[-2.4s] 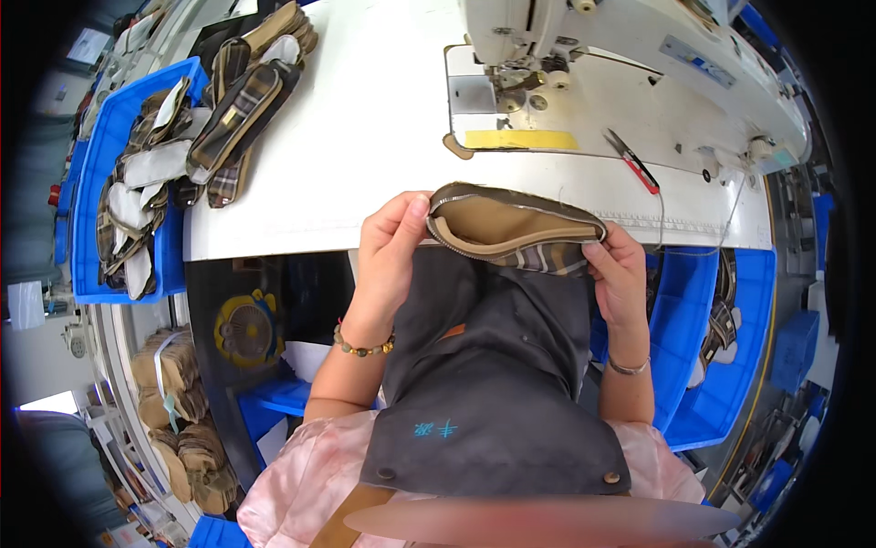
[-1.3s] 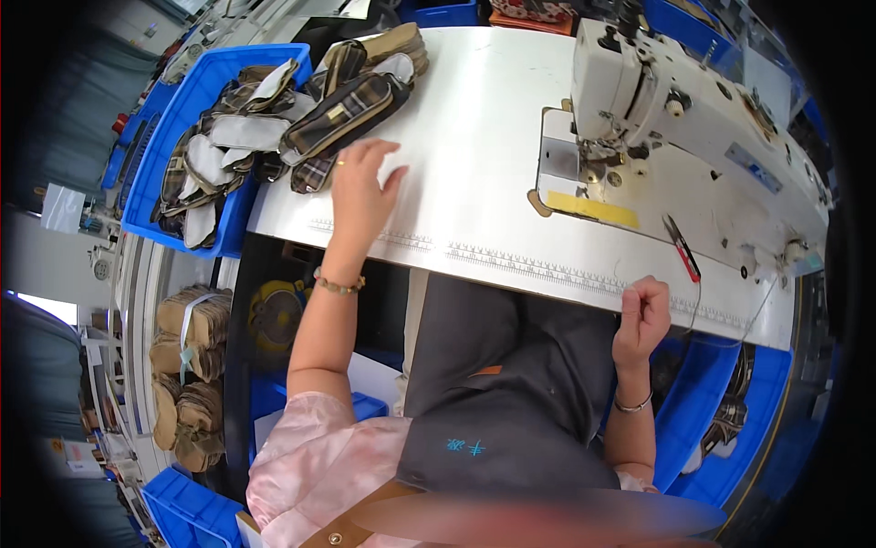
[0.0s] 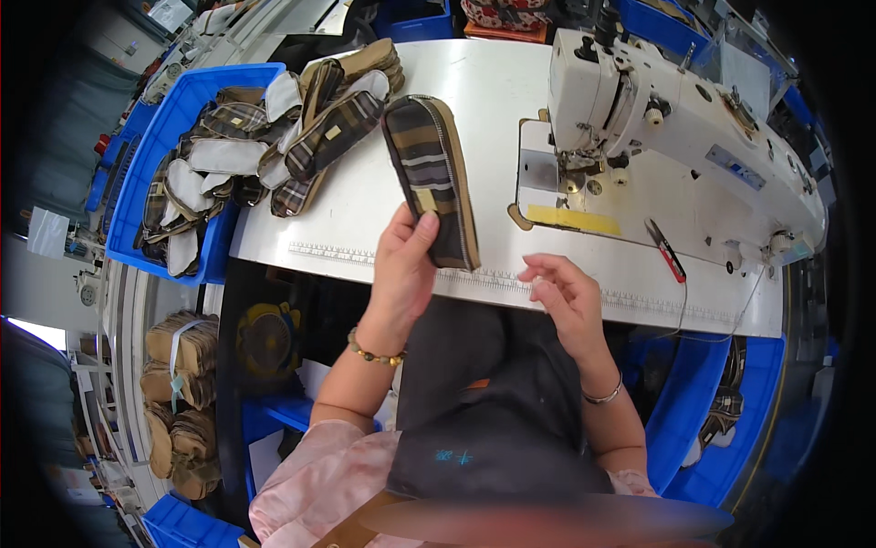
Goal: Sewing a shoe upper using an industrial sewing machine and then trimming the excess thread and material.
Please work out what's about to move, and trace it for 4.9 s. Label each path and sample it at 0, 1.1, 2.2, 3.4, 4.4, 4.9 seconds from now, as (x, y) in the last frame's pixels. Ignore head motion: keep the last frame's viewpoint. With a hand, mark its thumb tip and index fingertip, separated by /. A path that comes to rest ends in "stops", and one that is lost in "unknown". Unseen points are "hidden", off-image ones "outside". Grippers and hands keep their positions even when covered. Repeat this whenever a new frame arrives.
plaid zippered fabric piece: (431, 178) (465, 260) (479, 259) (515, 315) (520, 306) (748, 385)
left hand: (427, 207)/(438, 193) (409, 217)/(419, 206) (430, 212)/(426, 225) (510, 318)/(508, 268) (496, 290)/(500, 277) (358, 175)/(349, 160)
right hand: (532, 278)/(531, 269) (520, 304)/(530, 286) (528, 290)/(555, 248) (534, 308)/(532, 312) (527, 327)/(533, 299) (765, 387)/(771, 384)

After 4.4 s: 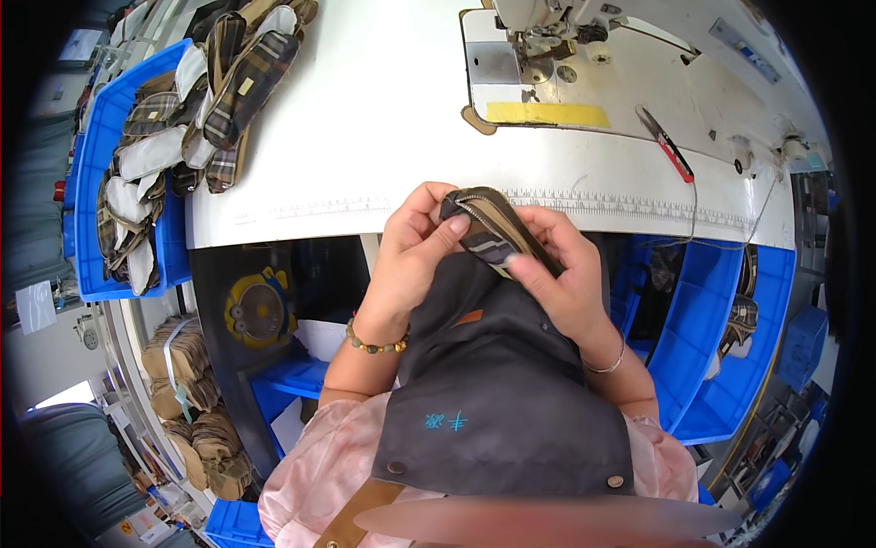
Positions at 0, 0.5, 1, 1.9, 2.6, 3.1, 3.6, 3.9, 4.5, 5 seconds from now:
plaid zippered fabric piece: (495, 233) (764, 300) (743, 314) stops
plaid zippered fabric piece: (250, 88) (250, 88) (250, 86) (454, 270) (475, 264) (514, 250) (506, 261) (508, 255) (516, 272) (512, 287)
left hand: (464, 218)/(467, 201) (278, 126)/(265, 113) (220, 116)/(215, 115) (416, 246)/(432, 233) (449, 256)/(454, 237) (412, 231)/(426, 217) (443, 232)/(439, 222) (462, 241)/(449, 207) (457, 253)/(444, 212) (422, 269)/(412, 274)
right hand: (510, 255)/(511, 220) (781, 304)/(786, 301) (741, 248)/(755, 237) (517, 250)/(510, 240) (543, 246)/(536, 227) (597, 256)/(603, 241) (563, 294)/(566, 266) (559, 293)/(559, 265) (563, 290)/(576, 268) (573, 285)/(600, 256)

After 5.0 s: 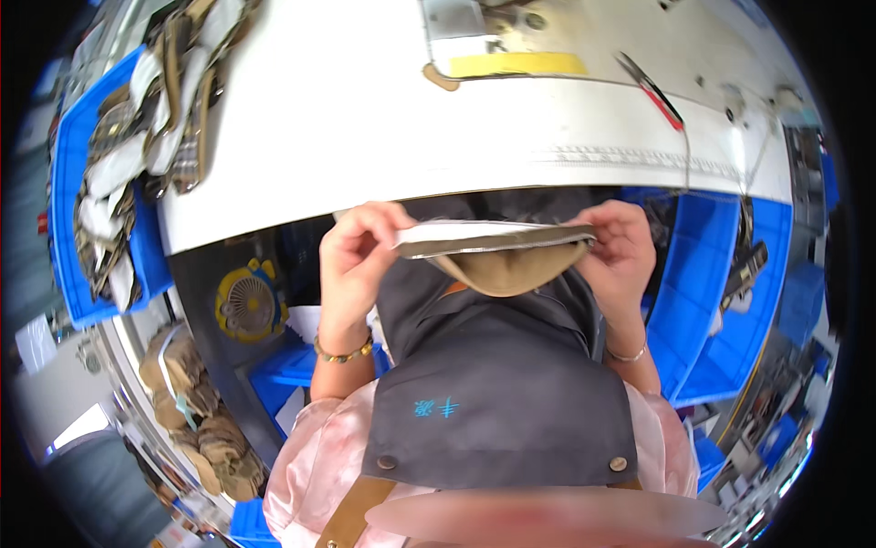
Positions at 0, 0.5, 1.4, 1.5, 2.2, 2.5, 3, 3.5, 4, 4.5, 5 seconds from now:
plaid zippered fabric piece: (498, 252) (506, 255) (508, 252) (507, 252) (497, 263) (494, 264) (494, 263) (530, 231) (554, 226) (550, 231) (556, 239)
left hand: (401, 240)/(390, 246) (438, 249)/(442, 218) (491, 250)/(496, 249) (492, 249)/(495, 249) (487, 240)/(491, 241) (486, 239)/(492, 239) (487, 235)/(494, 235) (412, 215)/(451, 220) (494, 243)/(501, 206) (495, 241)/(503, 214) (509, 251)/(506, 232)
right hand: (565, 246)/(593, 213) (509, 270)/(528, 217) (507, 265)/(528, 231) (507, 266)/(527, 233) (522, 251)/(520, 247) (521, 249)/(517, 250) (522, 241)/(516, 244) (633, 212)/(611, 188) (592, 242)/(578, 223) (572, 246)/(563, 228) (572, 248)/(559, 229)

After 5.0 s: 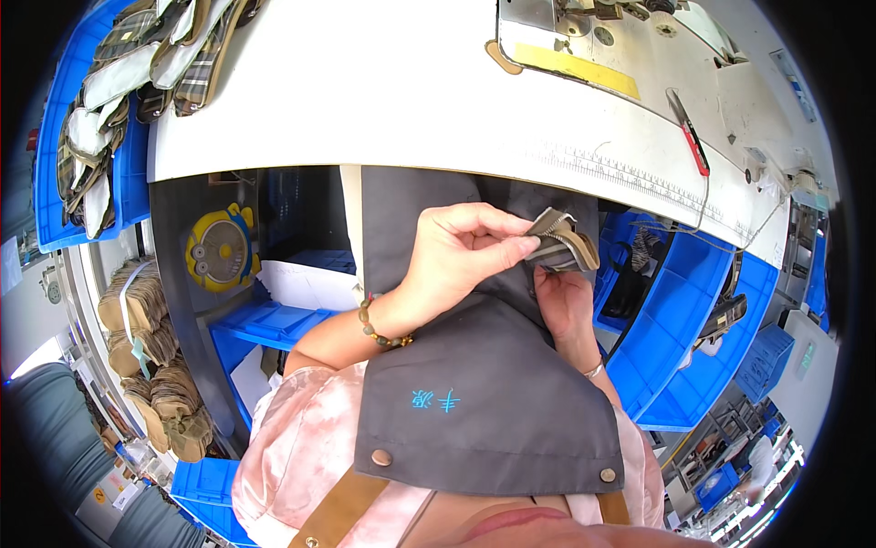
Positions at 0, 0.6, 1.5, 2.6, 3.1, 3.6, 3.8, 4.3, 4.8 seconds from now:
plaid zippered fabric piece: (561, 244) (516, 231) (509, 237) (529, 256) (488, 248) (510, 256) (502, 247) (500, 248) (495, 244)
left hand: (526, 246)/(528, 226) (505, 268)/(513, 261) (500, 263)/(498, 261) (456, 228)/(463, 220) (390, 197)/(407, 192) (505, 231)/(509, 242) (488, 211)/(497, 226) (485, 212)/(494, 225) (490, 220)/(497, 226)
right hand: (567, 255)/(559, 235) (560, 269)/(568, 237) (532, 259)/(536, 260) (581, 231)/(559, 217) (558, 263)/(557, 246) (518, 264)/(533, 246) (525, 254)/(533, 234) (525, 254)/(531, 234) (543, 230)/(552, 213)

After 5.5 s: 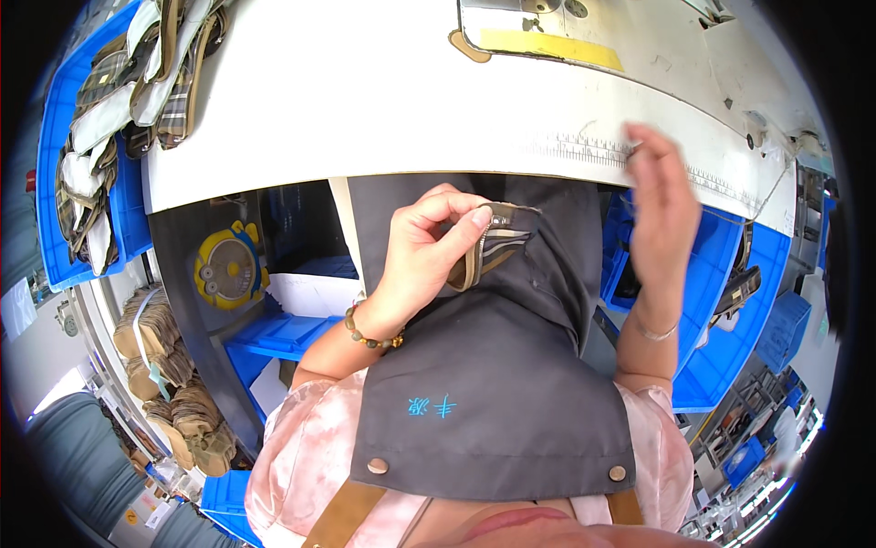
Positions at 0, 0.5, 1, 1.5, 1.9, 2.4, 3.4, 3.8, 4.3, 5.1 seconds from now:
plaid zippered fabric piece: (490, 242) (484, 250) (481, 253) (478, 256) (472, 262) (468, 267) (467, 252) (466, 268) stops
red-handled thread snips: (634, 151) (528, 227) (528, 225) (522, 222) (514, 256) (490, 277) (501, 283) (542, 233) (529, 227) (494, 215)
left hand: (483, 214)/(490, 211) (483, 217)/(492, 210) (484, 219)/(492, 210) (484, 222)/(489, 213) (482, 222)/(487, 206) (469, 215)/(472, 207) (471, 226)/(468, 224) (468, 233)/(468, 229) (479, 230)/(477, 226) (473, 223)/(470, 218)
right hand: (626, 158)/(625, 134) (525, 234)/(531, 208) (524, 233)/(529, 206) (515, 230)/(522, 208) (489, 252)/(503, 214) (486, 263)/(486, 253) (502, 260)/(492, 242) (499, 231)/(506, 215) (503, 228)/(507, 215) (526, 235)/(513, 212)

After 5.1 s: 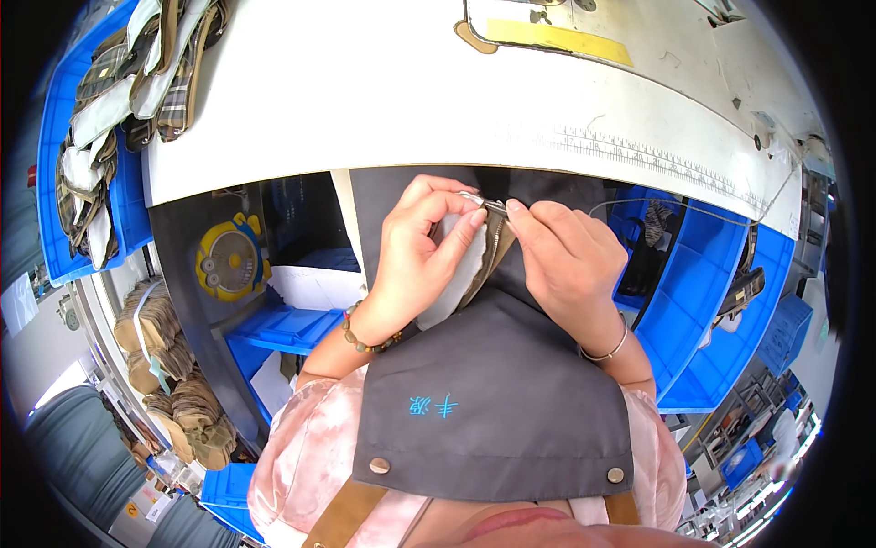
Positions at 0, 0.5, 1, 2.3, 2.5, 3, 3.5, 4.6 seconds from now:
red-handled thread snips: (500, 208) (498, 205) (528, 225) (501, 210) (501, 211) (502, 211) (502, 212) (514, 253)
left hand: (478, 217)/(474, 211) (476, 215)/(474, 211) (484, 227)/(480, 221) (475, 223)/(472, 224) (474, 222)/(473, 223) (478, 225)/(475, 225) (477, 225)/(475, 223) (478, 238)/(478, 238)
right hand: (531, 230)/(518, 206) (525, 221)/(513, 200) (513, 224)/(517, 204) (525, 227)/(516, 206) (524, 225)/(518, 209) (522, 224)/(518, 208) (522, 225)/(519, 209) (526, 257)/(516, 245)

